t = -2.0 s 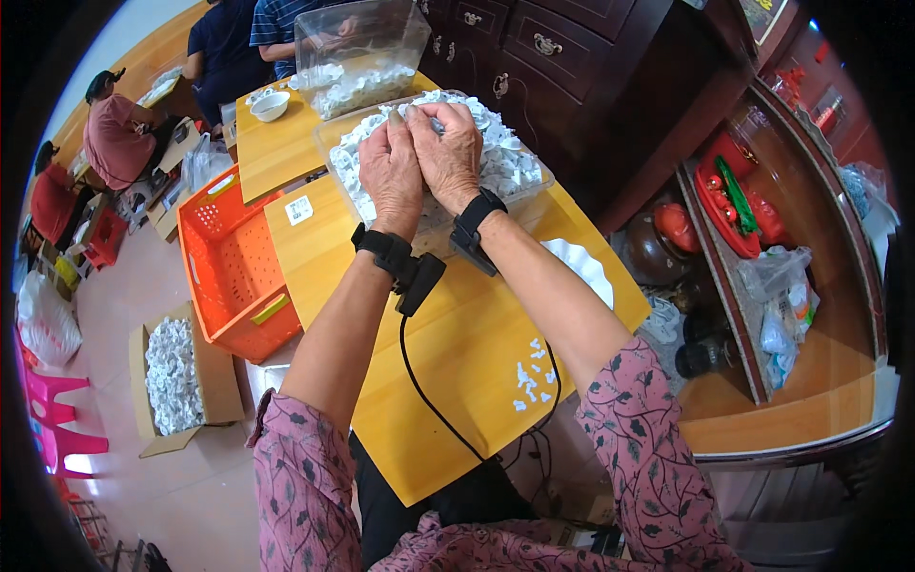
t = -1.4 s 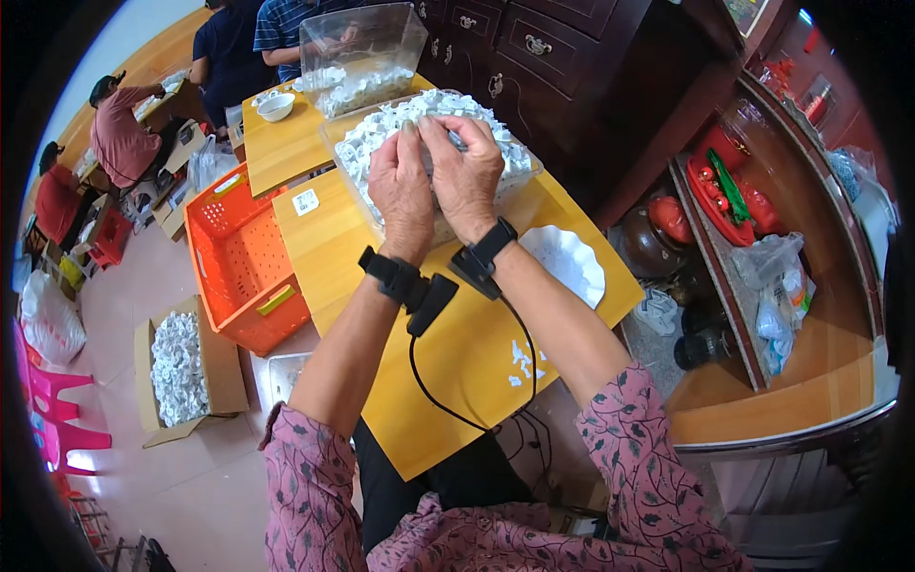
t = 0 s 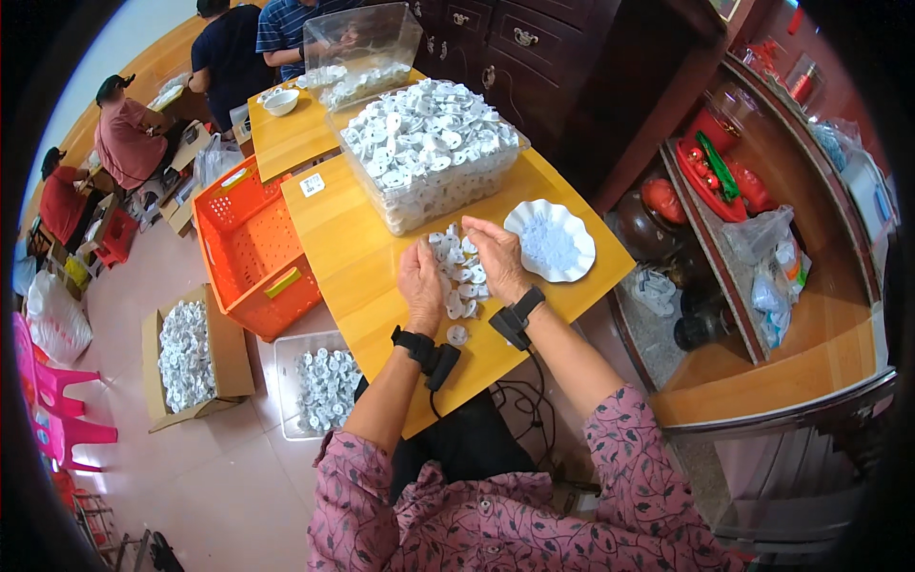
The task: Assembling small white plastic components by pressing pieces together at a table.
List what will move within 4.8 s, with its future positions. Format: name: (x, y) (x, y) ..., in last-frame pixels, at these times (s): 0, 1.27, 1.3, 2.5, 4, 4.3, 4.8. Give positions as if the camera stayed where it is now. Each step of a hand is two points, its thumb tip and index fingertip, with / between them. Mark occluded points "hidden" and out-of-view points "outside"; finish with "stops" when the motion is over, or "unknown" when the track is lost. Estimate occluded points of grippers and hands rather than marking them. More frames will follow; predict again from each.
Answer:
handful of white plastic parts: hidden hidden hidden (429, 120) (407, 110) (406, 108) (404, 98)
left hand: (427, 242)/(430, 242) (455, 306)/(416, 269) (452, 297)/(413, 259) (425, 120)/(396, 108) (389, 95)/(392, 99) (389, 94)/(392, 96) (385, 84)/(386, 92)
right hand: (469, 231)/(465, 221) (477, 285)/(492, 254) (480, 272)/(498, 246) (434, 97)/(450, 90) (396, 89)/(404, 92) (397, 87)/(406, 90) (396, 79)/(402, 79)

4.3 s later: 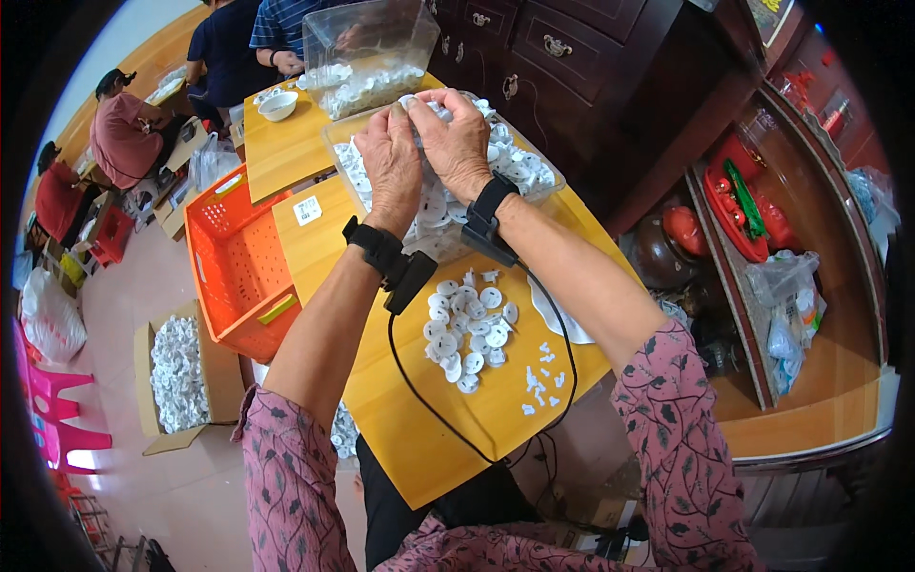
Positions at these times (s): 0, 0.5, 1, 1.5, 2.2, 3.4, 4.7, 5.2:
handful of white plastic parts: (420, 129) (419, 119) (465, 228) (462, 294) (449, 300) (464, 310) stops
left hand: (400, 108)/(403, 109) (395, 97)/(396, 105) (434, 215)/(428, 204) (444, 280)/(440, 273) (435, 284)/(424, 267) (475, 210)/(418, 164) (445, 144)/(417, 134) (441, 135)/(427, 135)
right hand: (410, 102)/(421, 104) (410, 94)/(417, 92) (454, 204)/(457, 198) (459, 278)/(462, 270) (464, 281)/(457, 264) (503, 196)/(526, 157) (452, 199)/(461, 139) (450, 194)/(449, 149)

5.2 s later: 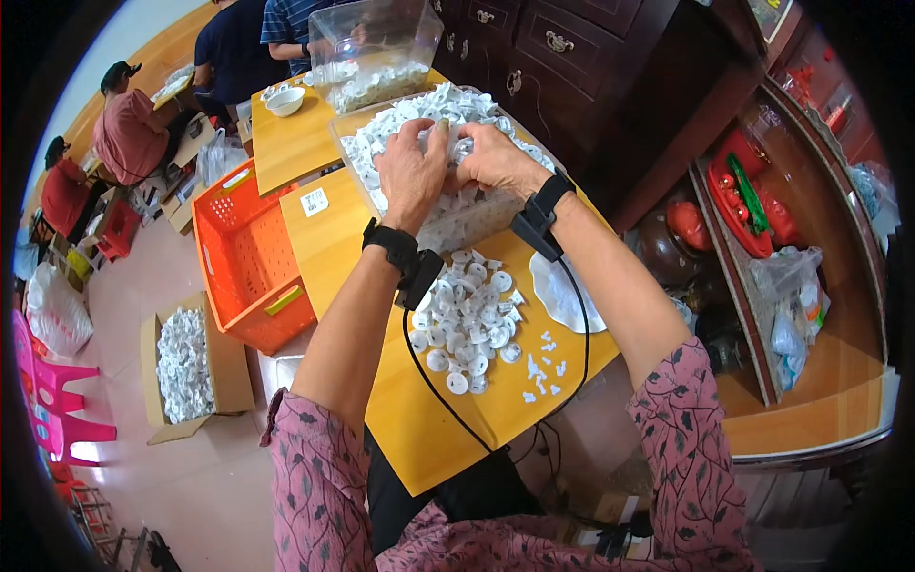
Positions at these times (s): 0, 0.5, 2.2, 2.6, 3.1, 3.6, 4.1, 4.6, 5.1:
handful of white plastic parts: (450, 149) (439, 144) (484, 281) (474, 289) (471, 308) stops
left hand: (442, 127)/(429, 128) (434, 121)/(421, 120) (474, 272)/(473, 263) (445, 266)/(447, 261) (367, 376)/(396, 367) (256, 495)/(283, 479) (396, 467)/(408, 466) (406, 466)/(416, 466) (403, 467)/(416, 468)
right hand: (451, 184)/(451, 141) (439, 176)/(441, 149) (495, 309)/(494, 265) (499, 305)/(492, 271) (544, 312)/(536, 292) (573, 402)/(571, 394) (537, 403)/(534, 393) (521, 338)/(526, 306) (522, 338)/(524, 314)

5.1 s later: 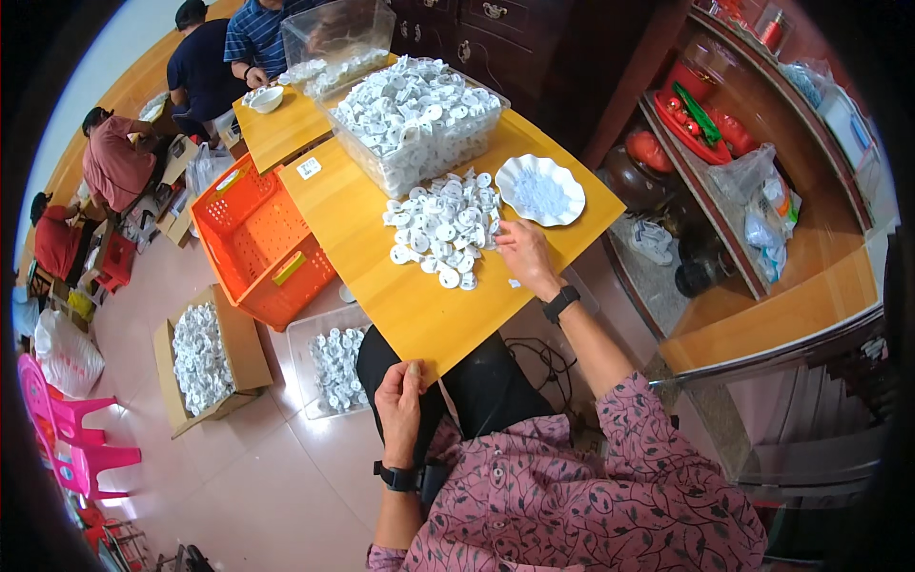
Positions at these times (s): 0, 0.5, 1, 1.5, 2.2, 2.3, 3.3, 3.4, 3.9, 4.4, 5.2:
round white plastic disc: (449, 277) (449, 277) (443, 283) (450, 341) (448, 352) (451, 351) (448, 352) (450, 352) (450, 352) (449, 354) (443, 343)
left hand: (414, 366)/(425, 369) (419, 371)/(425, 368) (422, 375)/(425, 368) (426, 365)/(423, 349) (446, 350)/(447, 338) (448, 348)/(450, 337) (447, 352)/(450, 340) (447, 351)/(450, 339) (448, 352)/(451, 341) (449, 354)/(453, 342) (431, 348)/(442, 331)
right hand: (502, 246)/(499, 224) (462, 287)/(461, 277) (451, 286)/(455, 281) (460, 339)/(462, 341) (535, 306)/(535, 297) (543, 299)/(543, 289) (531, 309)/(524, 293) (531, 305)/(524, 292) (510, 285)/(516, 283) (508, 299)/(502, 292) (487, 346)/(488, 319)

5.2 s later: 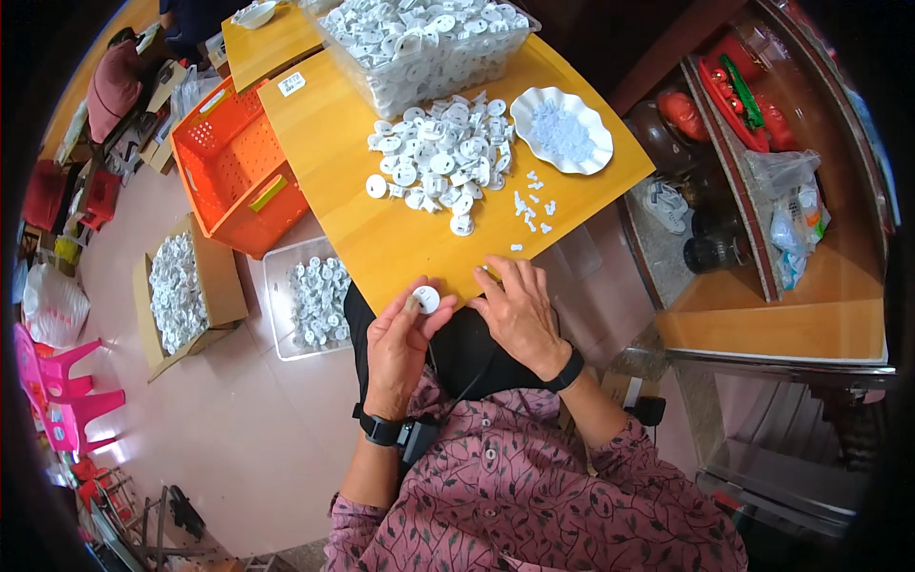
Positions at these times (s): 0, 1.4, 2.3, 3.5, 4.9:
round white plastic disc: (425, 299) (447, 294) (449, 302) (447, 309) (443, 311)
small white plastic pin: hidden (469, 288) (456, 302) (452, 307) (446, 312)
left hand: (411, 301)/(425, 281) (427, 300)/(437, 275) (441, 317)/(437, 282) (453, 325)/(443, 294) (444, 326)/(438, 295)
right hand: (477, 303)/(482, 272) (484, 287)/(482, 280) (466, 299)/(471, 294) (466, 306)/(471, 300) (461, 313)/(467, 307)

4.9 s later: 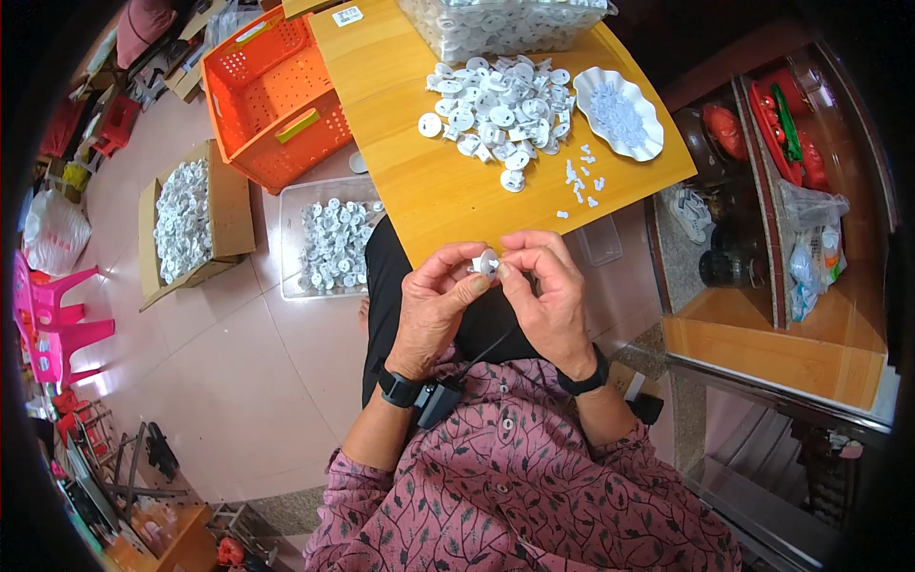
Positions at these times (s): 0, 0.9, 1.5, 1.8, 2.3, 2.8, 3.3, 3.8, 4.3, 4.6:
round white plastic disc: (485, 263) (488, 269) (482, 267) (479, 268) (362, 235) hidden hidden hidden hidden hidden
round white plastic disc: (512, 180) (512, 180) (512, 180) (512, 180) (512, 180) (512, 180) (509, 192) (504, 211) stops
left hand: (483, 279)/(481, 247) (491, 287)/(488, 256) (484, 285)/(484, 255) (483, 285)/(481, 254) (354, 247)/(352, 224) (313, 245)/(312, 244) (407, 237)/(410, 228) (455, 244)/(450, 236) (487, 233)/(484, 211) (502, 230)/(491, 201)
right hand: (505, 268)/(512, 263) (507, 270)/(516, 265) (501, 269)/(507, 265) (496, 271)/(504, 266) (542, 261)/(544, 256) (562, 239)/(563, 228) (524, 216)/(514, 184) (572, 240)/(572, 221) (566, 245)/(567, 216) (571, 240)/(576, 214)

